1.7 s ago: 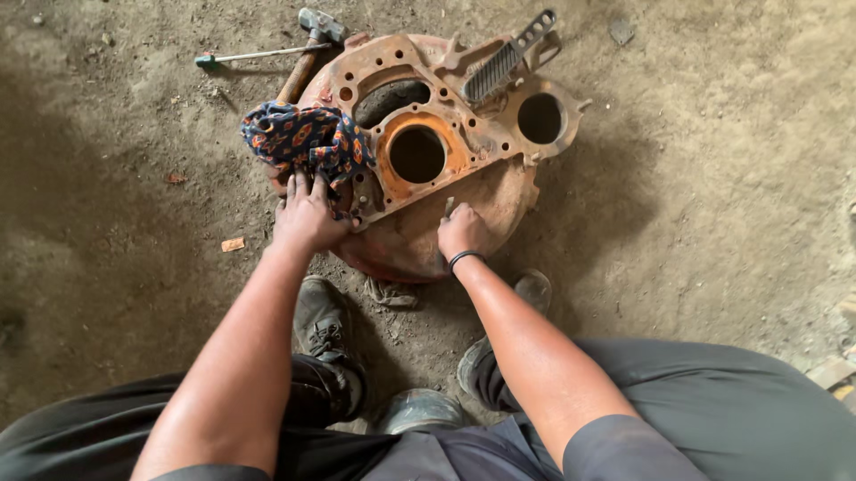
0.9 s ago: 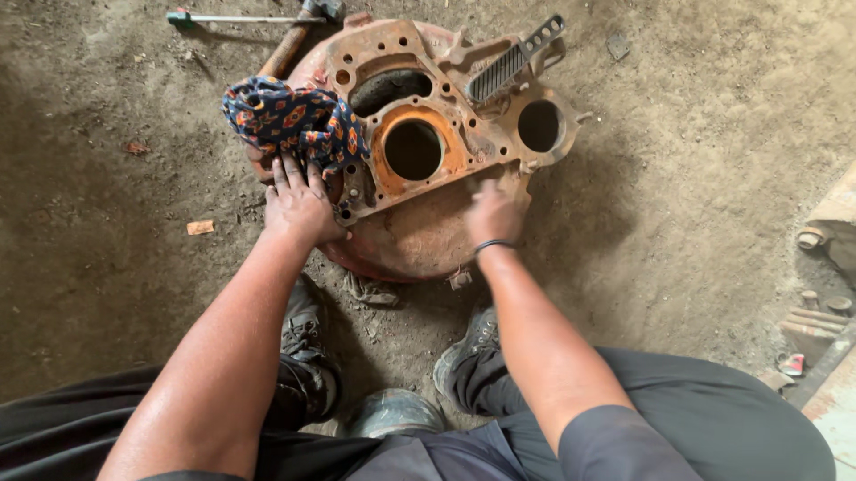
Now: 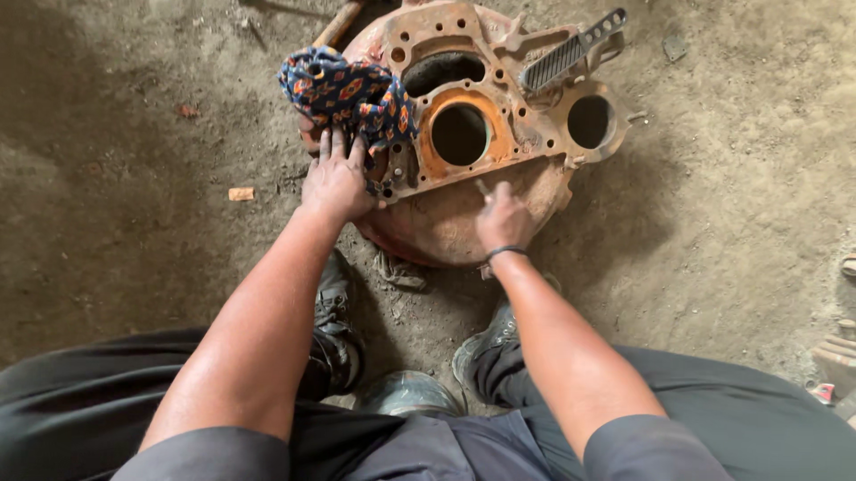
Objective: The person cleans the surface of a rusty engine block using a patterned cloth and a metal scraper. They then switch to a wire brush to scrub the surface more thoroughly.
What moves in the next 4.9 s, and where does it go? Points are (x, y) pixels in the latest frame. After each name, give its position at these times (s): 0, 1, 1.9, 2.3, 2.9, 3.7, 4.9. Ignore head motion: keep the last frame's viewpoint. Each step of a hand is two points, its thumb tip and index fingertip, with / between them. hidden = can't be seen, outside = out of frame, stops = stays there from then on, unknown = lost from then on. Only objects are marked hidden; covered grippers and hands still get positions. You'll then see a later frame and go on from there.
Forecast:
flat metal scraper blade: (483, 190) (427, 212) (432, 222) (444, 210) (449, 208) (418, 202) (418, 238)
left hand: (384, 205)/(358, 131) (367, 195)/(355, 131) (367, 200)/(356, 135) (369, 197)/(357, 131) (368, 196)/(357, 130) (368, 195)/(355, 130) (377, 201)/(354, 130)
right hand: (492, 197)/(494, 197) (433, 217)/(438, 218) (417, 201)/(416, 205) (428, 195)/(424, 198) (431, 195)/(425, 199) (421, 202)/(417, 206) (411, 213)/(410, 214)

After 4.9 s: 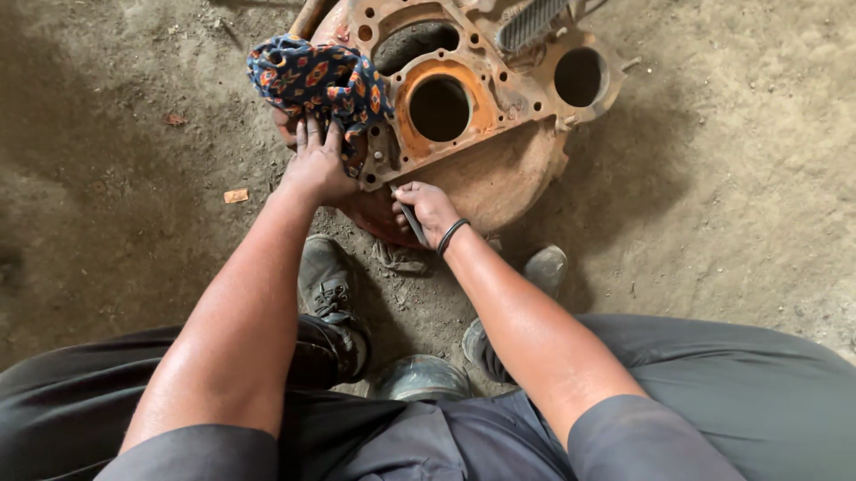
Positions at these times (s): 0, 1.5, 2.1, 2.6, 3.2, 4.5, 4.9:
flat metal scraper blade: (411, 218) (397, 192) (407, 192) (407, 175) (405, 153) hidden hidden
blue and orange patterned cloth: (317, 81) (337, 95) (337, 94) (336, 95) (338, 94) (334, 95) (331, 96)
left hand: (362, 185)/(330, 117) (370, 201)/(351, 142) (370, 197)/(354, 142) (372, 199)/(354, 141) stops
right hand: (400, 193)/(399, 195) (394, 185)/(398, 186) (409, 189)/(405, 186) (404, 178)/(404, 182) (408, 156)/(414, 168) (429, 168)/(435, 175) (418, 183)/(426, 184)

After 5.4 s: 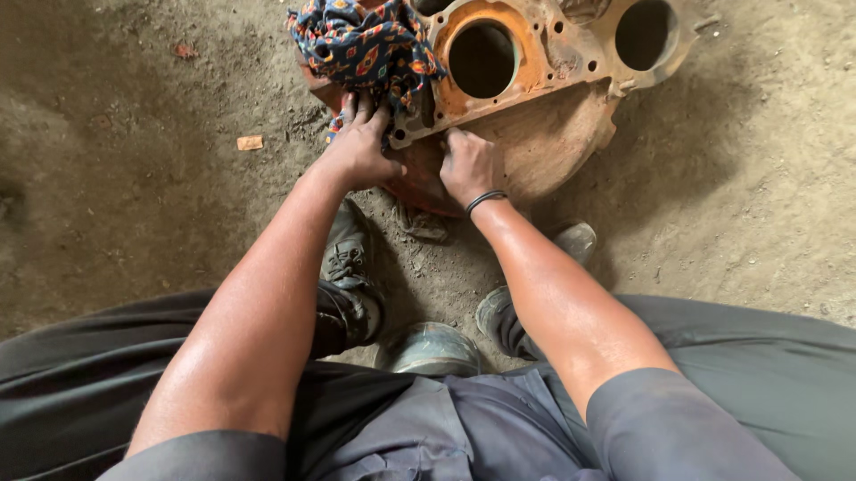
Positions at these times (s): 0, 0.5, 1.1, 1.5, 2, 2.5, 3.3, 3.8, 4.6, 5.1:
left hand: (401, 173)/(381, 97) (400, 175)/(381, 97) (403, 176)/(381, 96) (404, 176)/(380, 93) (402, 174)/(380, 96) (403, 171)/(382, 99) (425, 156)/(417, 158) (436, 164)/(418, 161) (422, 148)/(414, 152) (427, 144)/(413, 149)
right hand: (454, 149)/(451, 147) (452, 146)/(451, 143) (452, 150)/(449, 150) (445, 146)/(443, 144) (448, 148)/(446, 147) (442, 153)/(443, 155) (421, 172)/(411, 174) (424, 170)/(413, 176) (405, 189)/(406, 202) (401, 176)/(389, 186)

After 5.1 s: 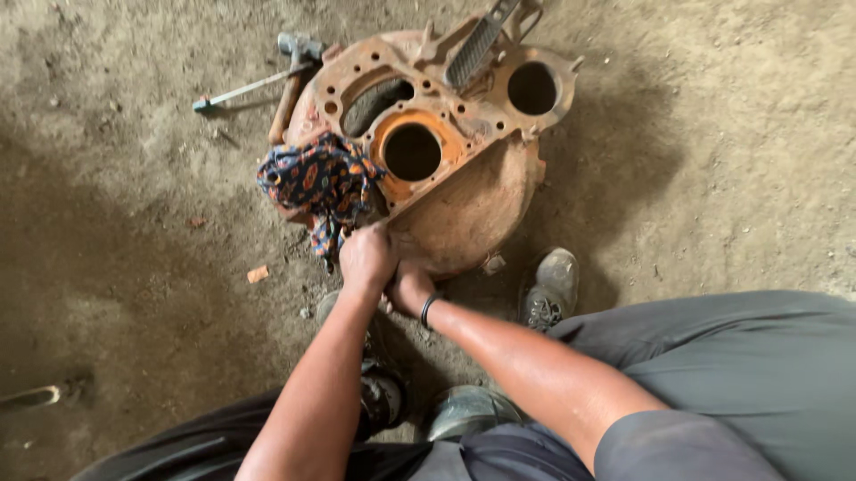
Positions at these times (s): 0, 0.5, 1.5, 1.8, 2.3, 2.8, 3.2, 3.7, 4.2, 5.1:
flat metal scraper blade: hidden hidden (443, 211) (436, 207) (421, 217) (439, 206) (430, 207) (445, 203) (458, 186) (422, 204)
blue and orange patterned cloth: (318, 183) (318, 183) (340, 178) (342, 179) (339, 179) (336, 177) (335, 175) (332, 177) (330, 176) (320, 179)
left hand: (393, 232)/(384, 240) (399, 232)/(390, 232) (388, 251)/(368, 199) (385, 254)/(370, 202) (387, 256)/(368, 202) (386, 253)/(370, 199) (385, 253)/(369, 202) (386, 259)/(368, 203) (387, 262)/(369, 203) (371, 220)/(366, 207)
right hand: (381, 263)/(373, 276) (391, 267)/(393, 272) (423, 222)/(429, 222) (420, 224)/(431, 226) (416, 225)/(423, 232) (424, 216)/(430, 228) (412, 219)/(420, 228) (419, 217)/(421, 230) (433, 208)/(429, 214) (413, 227)/(418, 229)

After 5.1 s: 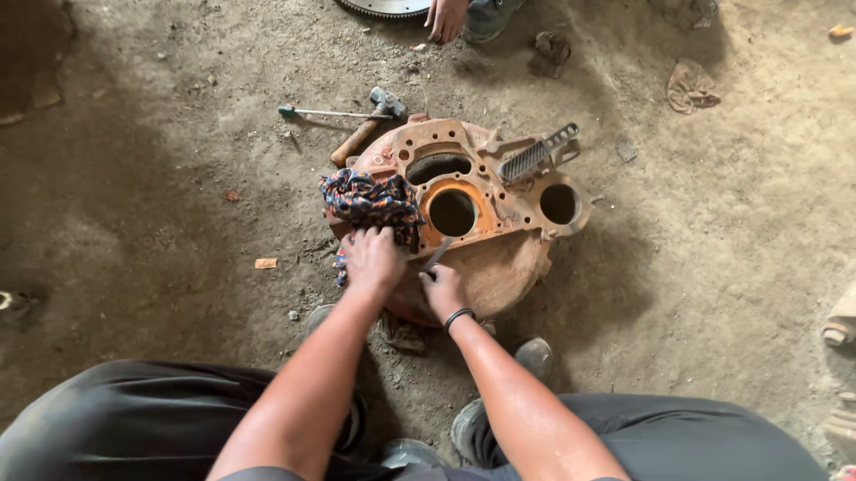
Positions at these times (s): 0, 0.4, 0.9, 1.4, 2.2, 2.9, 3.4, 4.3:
flat metal scraper blade: (436, 255) (446, 253) (492, 250) (519, 241) (511, 254) (491, 263) (489, 262) (473, 269)
left hand: (393, 251)/(391, 239) (441, 265)/(440, 255) (394, 273)/(394, 218) (397, 278)/(396, 223) (398, 281)/(394, 223) (399, 283)/(395, 221) stops
right hand: (421, 271)/(424, 274) (431, 278)/(426, 283) (475, 256)/(471, 260) (503, 243)/(498, 253) (501, 248)/(497, 262) (475, 254)/(469, 264) (476, 253)/(465, 274) (456, 263)/(447, 276)

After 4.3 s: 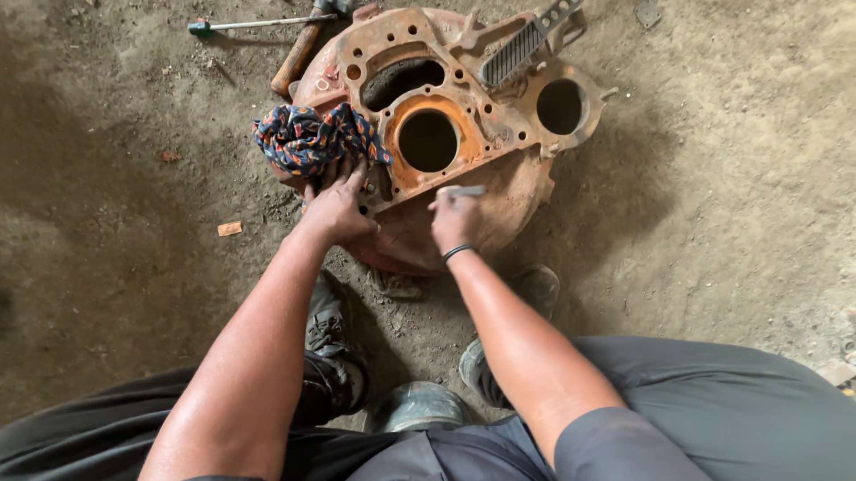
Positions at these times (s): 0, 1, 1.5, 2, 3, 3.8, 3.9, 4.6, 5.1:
flat metal scraper blade: (463, 191) (445, 189) (447, 185) (458, 186) (455, 177) (444, 190) (446, 190) (437, 193) (434, 193)
right hand: (442, 187)/(434, 203) (418, 196)/(413, 201) (415, 198)/(408, 202) (423, 196)/(417, 198) (426, 193)/(421, 194) (414, 200)/(417, 210) (415, 201)/(416, 207) (404, 201)/(404, 212) (400, 201)/(397, 211)

